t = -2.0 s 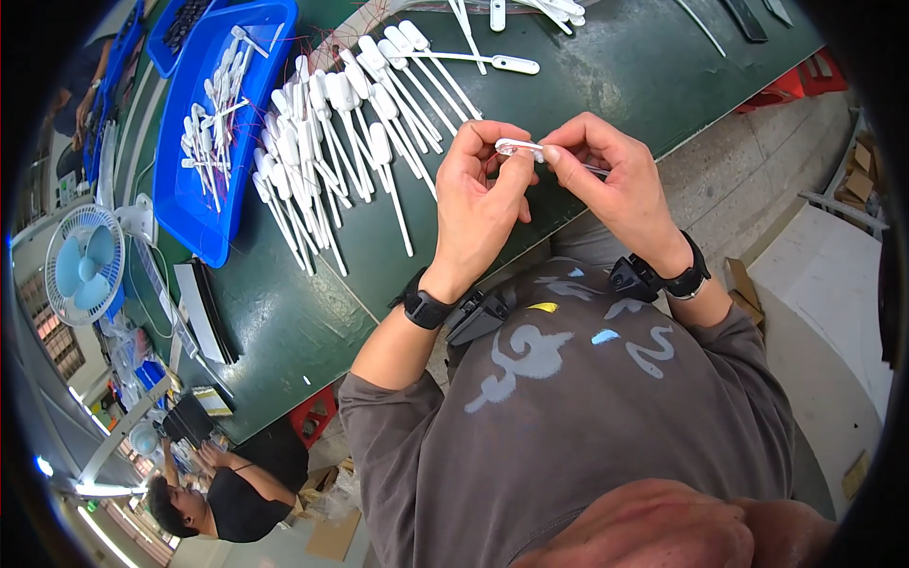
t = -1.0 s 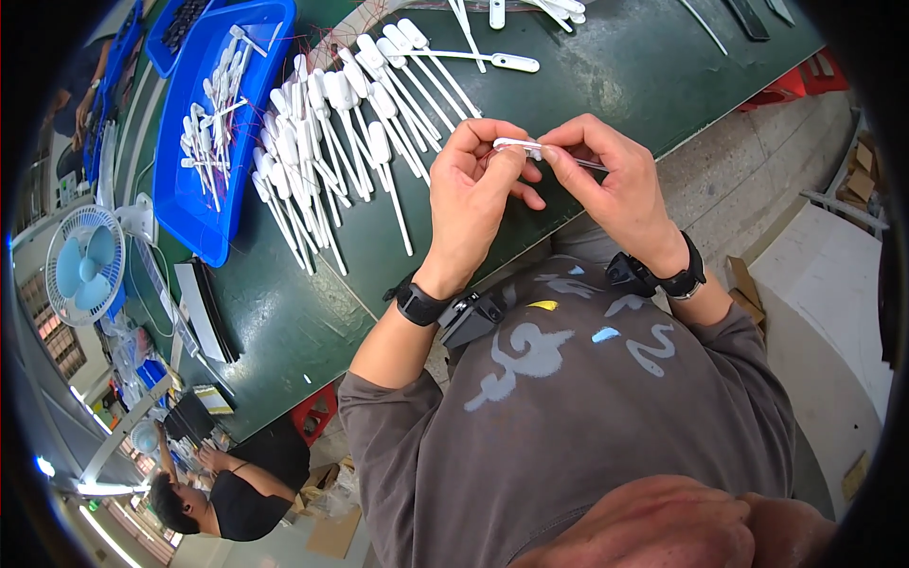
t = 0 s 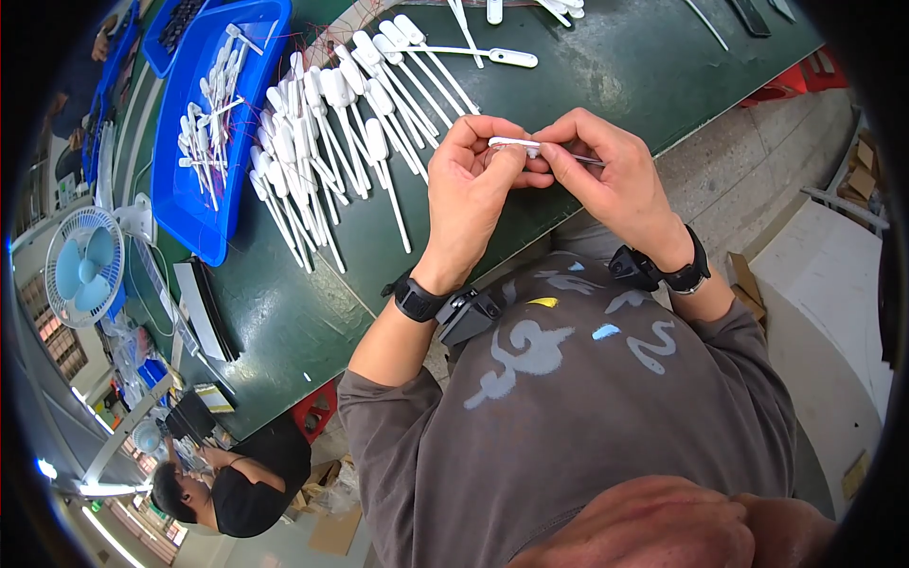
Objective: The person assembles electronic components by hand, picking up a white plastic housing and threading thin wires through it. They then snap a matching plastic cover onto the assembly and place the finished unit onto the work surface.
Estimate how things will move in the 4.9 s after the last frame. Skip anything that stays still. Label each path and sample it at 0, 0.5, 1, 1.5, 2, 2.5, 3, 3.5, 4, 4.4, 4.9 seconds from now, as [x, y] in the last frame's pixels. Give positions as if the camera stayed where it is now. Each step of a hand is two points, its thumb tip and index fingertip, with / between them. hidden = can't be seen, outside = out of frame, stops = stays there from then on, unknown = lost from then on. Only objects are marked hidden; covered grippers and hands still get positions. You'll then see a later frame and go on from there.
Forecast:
left hand: [514, 144]/[518, 131] [518, 143]/[517, 130] [511, 138]/[510, 128] [507, 136]/[505, 129] [511, 137]/[505, 128] [516, 142]/[506, 129] [531, 155]/[518, 140] [520, 150]/[526, 142] [514, 149]/[520, 131] [517, 143]/[518, 113] [516, 142]/[520, 111]

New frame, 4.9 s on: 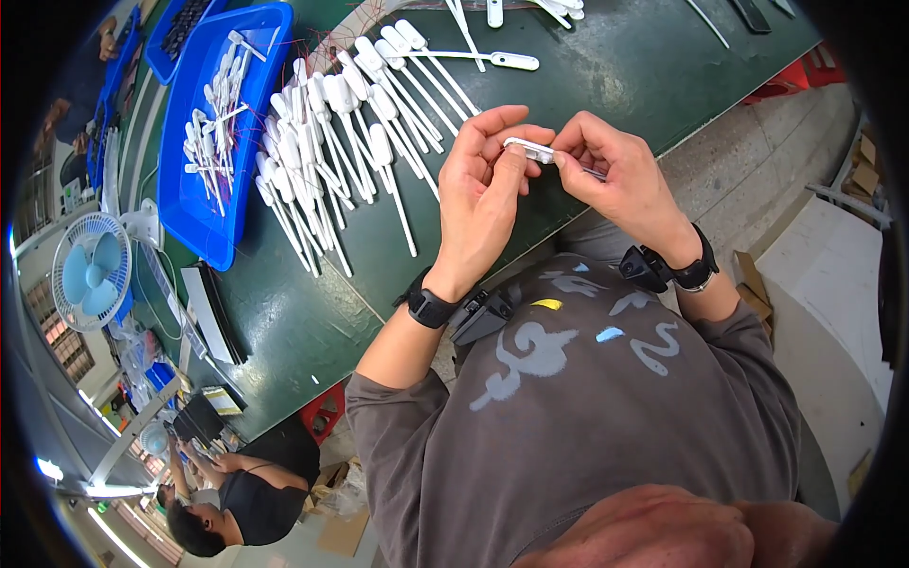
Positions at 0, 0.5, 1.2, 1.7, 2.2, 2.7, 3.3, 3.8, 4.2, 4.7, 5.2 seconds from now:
white long-stemmed plastic housing with thin wires: [538, 152] [532, 155] [549, 137] [549, 139] [563, 142] [562, 149] [574, 140] [584, 134] [632, 111] [634, 85] [611, 95]
left hand: [519, 145]/[522, 113] [533, 156]/[533, 113] [528, 151]/[532, 139] [524, 154]/[526, 146] [524, 153]/[530, 146] [527, 157]/[530, 150] [554, 151]/[548, 140] [563, 158]/[552, 150] [510, 108]/[498, 86] [422, 107]/[416, 104] [486, 63]/[482, 64]
right hand: [559, 160]/[566, 158] [546, 159]/[543, 160] [559, 143]/[563, 148] [549, 145]/[552, 146] [553, 150]/[557, 149] [553, 158]/[557, 157] [576, 131]/[575, 134] [578, 137]/[578, 139] [632, 87]/[612, 74] [658, 64]/[635, 50] [640, 74]/[615, 66]

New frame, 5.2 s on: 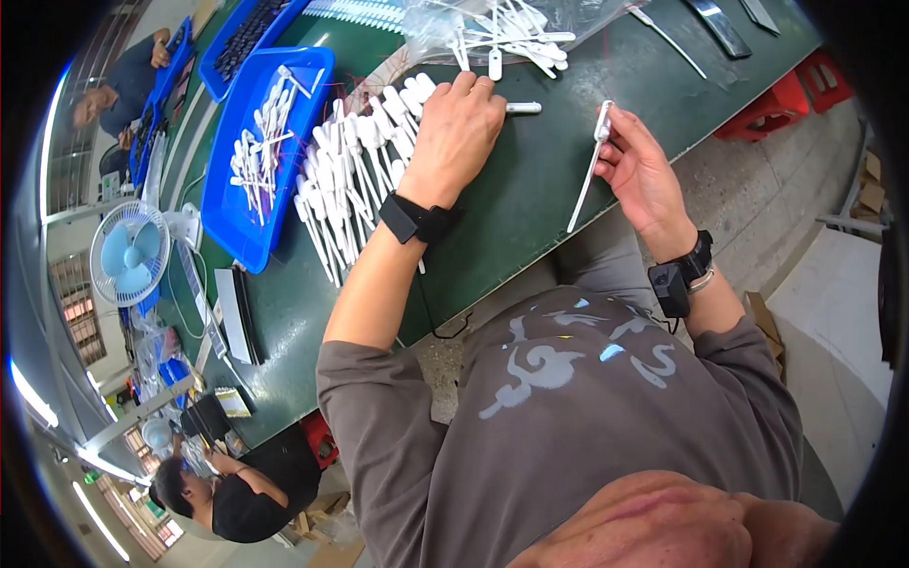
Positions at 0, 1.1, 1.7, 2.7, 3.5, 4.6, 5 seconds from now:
white long-stemmed plastic housing with thin wires: [599, 136] [571, 127] [556, 132] [541, 151] [545, 186] stops
white long-stemmed plastic cover: [514, 108] [558, 149] [541, 152] [513, 182] [504, 180] [521, 172] [522, 183]
left hand: [496, 110]/[493, 112] [534, 175]/[531, 143] [526, 176]/[518, 146] [520, 186]/[514, 166] [524, 199]/[525, 209] [546, 201]/[548, 188] [544, 201]/[545, 187]
right hand: [623, 115]/[603, 110] [591, 122]/[574, 125] [571, 133]/[557, 136] [564, 137]/[551, 141] [564, 169]/[562, 183] [559, 179]/[563, 196] [557, 181]/[559, 196]

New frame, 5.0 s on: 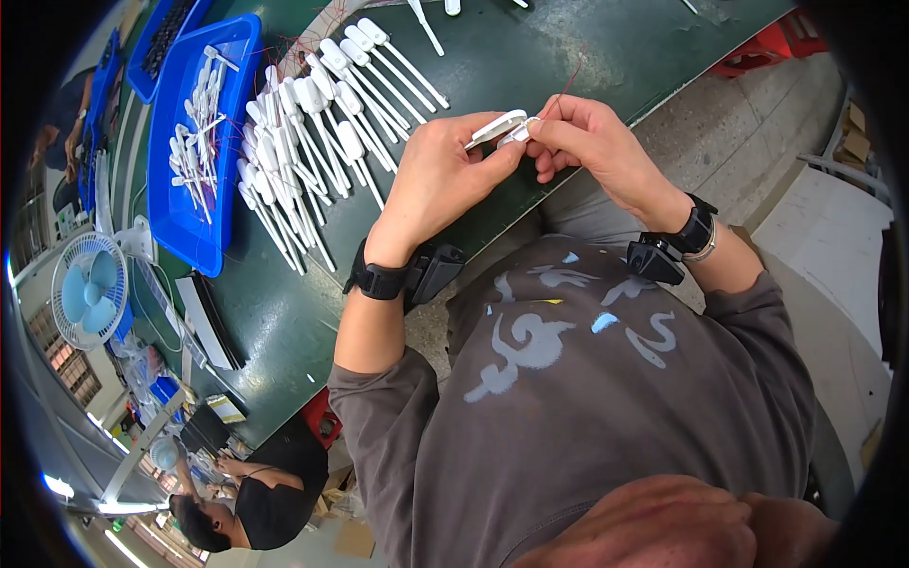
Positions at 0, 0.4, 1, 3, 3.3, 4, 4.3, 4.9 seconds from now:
white long-stemmed plastic cover: [491, 129] [512, 147] [492, 132] [419, 210] [429, 188] [473, 118] [475, 117] [471, 126]
left hand: [519, 148]/[517, 130] [518, 151]/[519, 122] [508, 151]/[511, 132] [431, 198]/[424, 185] [425, 186]/[418, 174] [499, 137]/[494, 142] [500, 138]/[497, 141] [488, 142]/[477, 125]
right hand: [532, 123]/[536, 140] [528, 121]/[533, 137] [523, 128]/[528, 143] [547, 107]/[540, 122] [544, 109]/[540, 127] unknown

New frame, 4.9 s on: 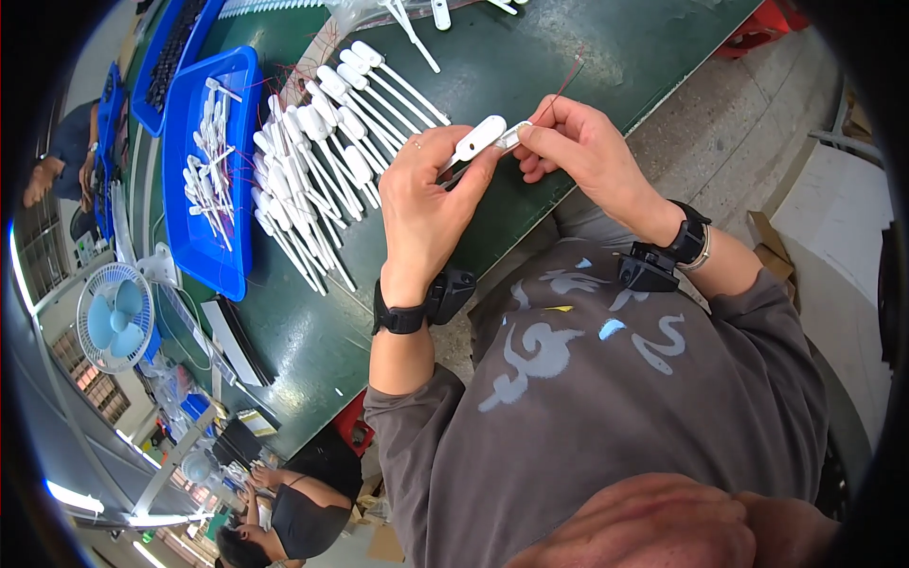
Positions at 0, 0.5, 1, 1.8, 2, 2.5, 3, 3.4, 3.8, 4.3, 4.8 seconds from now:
white long-stemmed plastic housing with thin wires: [511, 138] [507, 140] [500, 137] [506, 147] [508, 151] [509, 157] [506, 153] [506, 152] [506, 151] [506, 150] [514, 142]
white long-stemmed plastic cover: [474, 142] [454, 128] [429, 115] [472, 134] [481, 142] [483, 142] [461, 130] [477, 144] [437, 146] [471, 162] [512, 165]
left hand: [493, 157]/[480, 140] [489, 155]/[483, 146] [451, 134]/[437, 111] [489, 160]/[476, 138] [489, 167]/[483, 151] [495, 169]/[492, 160] [461, 157]/[444, 131] [466, 167]/[455, 140] [427, 168]/[414, 142] [469, 183]/[451, 144] [492, 197]/[491, 165]
right hand: [521, 128]/[526, 142] [519, 133]/[522, 143] [526, 119]/[522, 134] [526, 139]/[525, 147] [524, 146]/[524, 151] [526, 140]/[526, 157] [531, 127]/[530, 147] unknown

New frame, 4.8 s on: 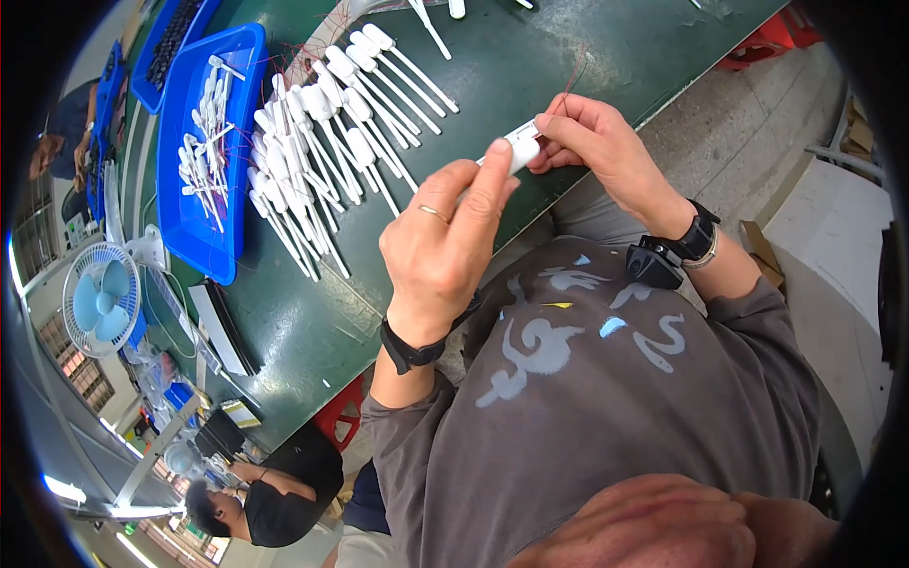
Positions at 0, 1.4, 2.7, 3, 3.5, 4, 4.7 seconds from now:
white long-stemmed plastic housing with thin wires: [521, 133] [517, 156] [520, 171] [512, 160] [530, 157] [545, 150] [537, 156]
white long-stemmed plastic cover: [521, 153] [516, 149] [521, 176] [514, 163] [529, 152] [544, 145] [536, 152]
left hand: [499, 185]/[501, 151] [502, 170]/[499, 144] [520, 190]/[516, 172] [513, 175]/[509, 159] [512, 172]/[510, 153] [493, 147]/[501, 128] [483, 159]/[494, 143]
right hand: [542, 117]/[538, 137] [545, 129]/[531, 148] [540, 187]/[532, 165] [533, 175]/[528, 153] [537, 143]/[512, 130] [547, 143]/[519, 144] [539, 167]/[518, 152]

